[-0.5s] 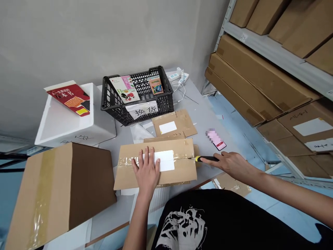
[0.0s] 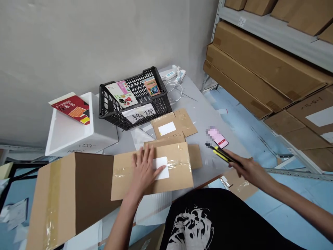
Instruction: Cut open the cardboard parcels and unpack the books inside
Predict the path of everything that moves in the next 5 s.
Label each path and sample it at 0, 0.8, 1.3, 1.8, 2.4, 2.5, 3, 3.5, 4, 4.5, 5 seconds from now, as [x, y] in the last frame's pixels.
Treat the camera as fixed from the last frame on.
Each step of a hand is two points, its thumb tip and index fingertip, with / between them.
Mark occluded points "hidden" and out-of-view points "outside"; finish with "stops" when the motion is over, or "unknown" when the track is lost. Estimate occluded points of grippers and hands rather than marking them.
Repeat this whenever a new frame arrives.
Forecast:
yellow and black utility knife: [223, 155] [195, 145] [187, 144] [188, 143] [186, 143] [188, 144] [193, 150] [196, 154] [206, 138] [186, 131] [189, 134]
left hand: [165, 165]/[155, 147] [170, 153]/[161, 139] [169, 152]/[160, 140] [169, 152]/[160, 139] [169, 152]/[159, 139] [169, 152]/[159, 139] [169, 152]/[160, 139] [169, 152]/[160, 140] [168, 152]/[159, 139] [166, 159]/[155, 144] [152, 176]/[141, 162]
right hand: [233, 162]/[225, 148] [203, 150]/[195, 140] [195, 148]/[186, 140] [195, 147]/[187, 138] [197, 151]/[187, 139] [199, 152]/[188, 140] [204, 157]/[192, 145] [213, 160]/[195, 149] [213, 146]/[205, 134] [189, 135]/[186, 130] [176, 156]/[177, 140]

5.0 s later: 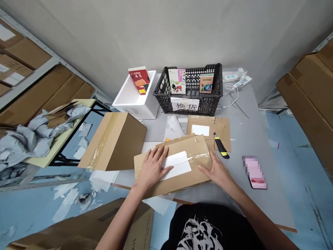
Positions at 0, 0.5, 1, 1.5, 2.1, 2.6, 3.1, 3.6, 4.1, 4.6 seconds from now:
cardboard box with white labels: [174, 167] [170, 170] [173, 176] [167, 172] [160, 197] [161, 217] [175, 184] hidden [185, 165] [188, 172]
yellow and black utility knife: [221, 147] [221, 147] [221, 147] [221, 147] [221, 147] [221, 147] [221, 147] [221, 147] [221, 147] [229, 148]
left hand: [171, 166]/[168, 148] [172, 165]/[171, 149] [160, 151]/[166, 143] [163, 135]/[158, 135] [164, 136]/[157, 138] [163, 176]/[156, 155] unknown
right hand: [202, 163]/[209, 147] [200, 166]/[208, 149] [200, 166]/[208, 149] [200, 178]/[197, 159] [210, 204]/[209, 192] [201, 218]/[200, 189] [227, 188]/[226, 190] [242, 172]/[224, 165] [231, 194]/[217, 189] [216, 159]/[218, 151]

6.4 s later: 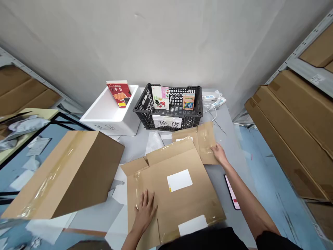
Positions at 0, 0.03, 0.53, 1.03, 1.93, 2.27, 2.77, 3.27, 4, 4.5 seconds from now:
cardboard box with white labels: [173, 193] [173, 193] [166, 212] [166, 212] [173, 192] [177, 172] [176, 170] [198, 174] stops
small flattened cardboard box: [198, 141] [199, 140] [192, 155] [167, 193] [168, 186] [172, 168] [173, 168] [179, 167] [186, 156] [186, 156]
plain cardboard box with yellowish tape: [69, 174] [69, 174] [69, 174] [69, 174] [69, 174] [69, 174] [69, 174] [69, 174] [69, 182] [116, 193]
left hand: [154, 205]/[153, 193] [154, 205]/[153, 193] [150, 195]/[150, 190] [142, 210]/[140, 206] [139, 192]/[131, 195] [145, 170]/[137, 172] [156, 175]/[154, 168] [140, 173]/[139, 162] [37, 192]/[45, 183] [74, 203]/[80, 177]
right hand: [211, 145]/[210, 146] [212, 145]/[212, 146] [223, 164]/[223, 162] [189, 187]/[189, 183] [205, 171]/[212, 171] [207, 165]/[213, 164] [186, 177]/[187, 167] [180, 175]/[185, 168] [63, 189]/[91, 168] unknown

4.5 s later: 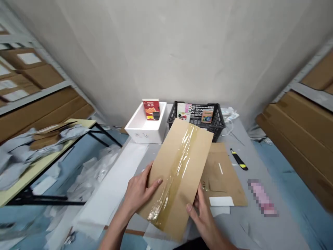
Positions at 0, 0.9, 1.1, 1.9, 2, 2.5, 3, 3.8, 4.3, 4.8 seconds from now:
yellow and black utility knife: [239, 160] [238, 156] [235, 156] [246, 156] [244, 157] [241, 156] [242, 155] [236, 154] [238, 156] [241, 158]
plain cardboard box with yellowish tape: [178, 177] [209, 170] [203, 171] [205, 181] [205, 181] [206, 180] [206, 180] [204, 178] stops
left hand: [159, 177]/[154, 162] [218, 164]/[207, 150] [208, 166]/[197, 153] [204, 180]/[193, 162] [204, 179]/[193, 161] [205, 179]/[194, 161] [206, 178]/[193, 161] [204, 176]/[192, 160] [205, 174]/[193, 159] [205, 173]/[194, 158]

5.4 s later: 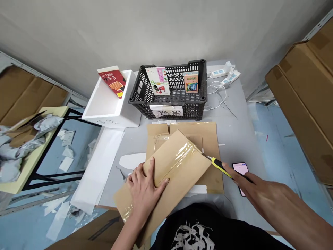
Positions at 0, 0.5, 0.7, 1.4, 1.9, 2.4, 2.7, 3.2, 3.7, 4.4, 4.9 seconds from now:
yellow and black utility knife: [224, 168] [194, 170] [183, 171] [157, 141] [158, 138] [155, 141] [155, 146] [159, 153] [166, 168] [180, 217] outside
plain cardboard box with yellowish tape: [163, 183] [160, 190] [154, 196] [168, 191] [164, 184] [161, 184] [161, 184] [164, 190] [163, 189] [168, 185] [168, 182]
left hand: [164, 176]/[151, 159] [151, 176]/[145, 159] [143, 181]/[143, 169] [156, 161]/[155, 145] [155, 157]/[154, 141] [153, 156]/[154, 141] [153, 156]/[154, 141] [155, 159]/[157, 143] [155, 159]/[157, 143] [156, 156]/[158, 140] [156, 155]/[158, 139]

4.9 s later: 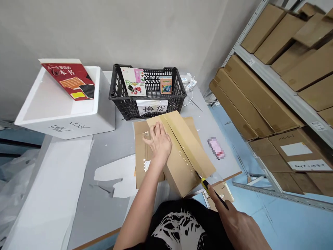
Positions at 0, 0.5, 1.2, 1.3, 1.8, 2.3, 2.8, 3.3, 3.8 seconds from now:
yellow and black utility knife: [212, 192] [226, 206] [218, 147] [209, 134] [187, 124] [199, 126] [196, 124] [195, 124] [197, 124]
plain cardboard box with yellowish tape: [180, 153] [178, 149] [174, 150] [168, 149] [160, 152] [155, 149] stops
left hand: [164, 134]/[161, 123] [163, 130]/[159, 121] [132, 140]/[124, 147] [124, 157]/[115, 165] [162, 146]/[148, 138] [163, 139]/[153, 126] stops
right hand: [233, 215]/[212, 188] [245, 223]/[232, 200] [224, 145]/[214, 145] [213, 132]/[206, 136] [188, 119]/[184, 123] [207, 129]/[199, 123] stops

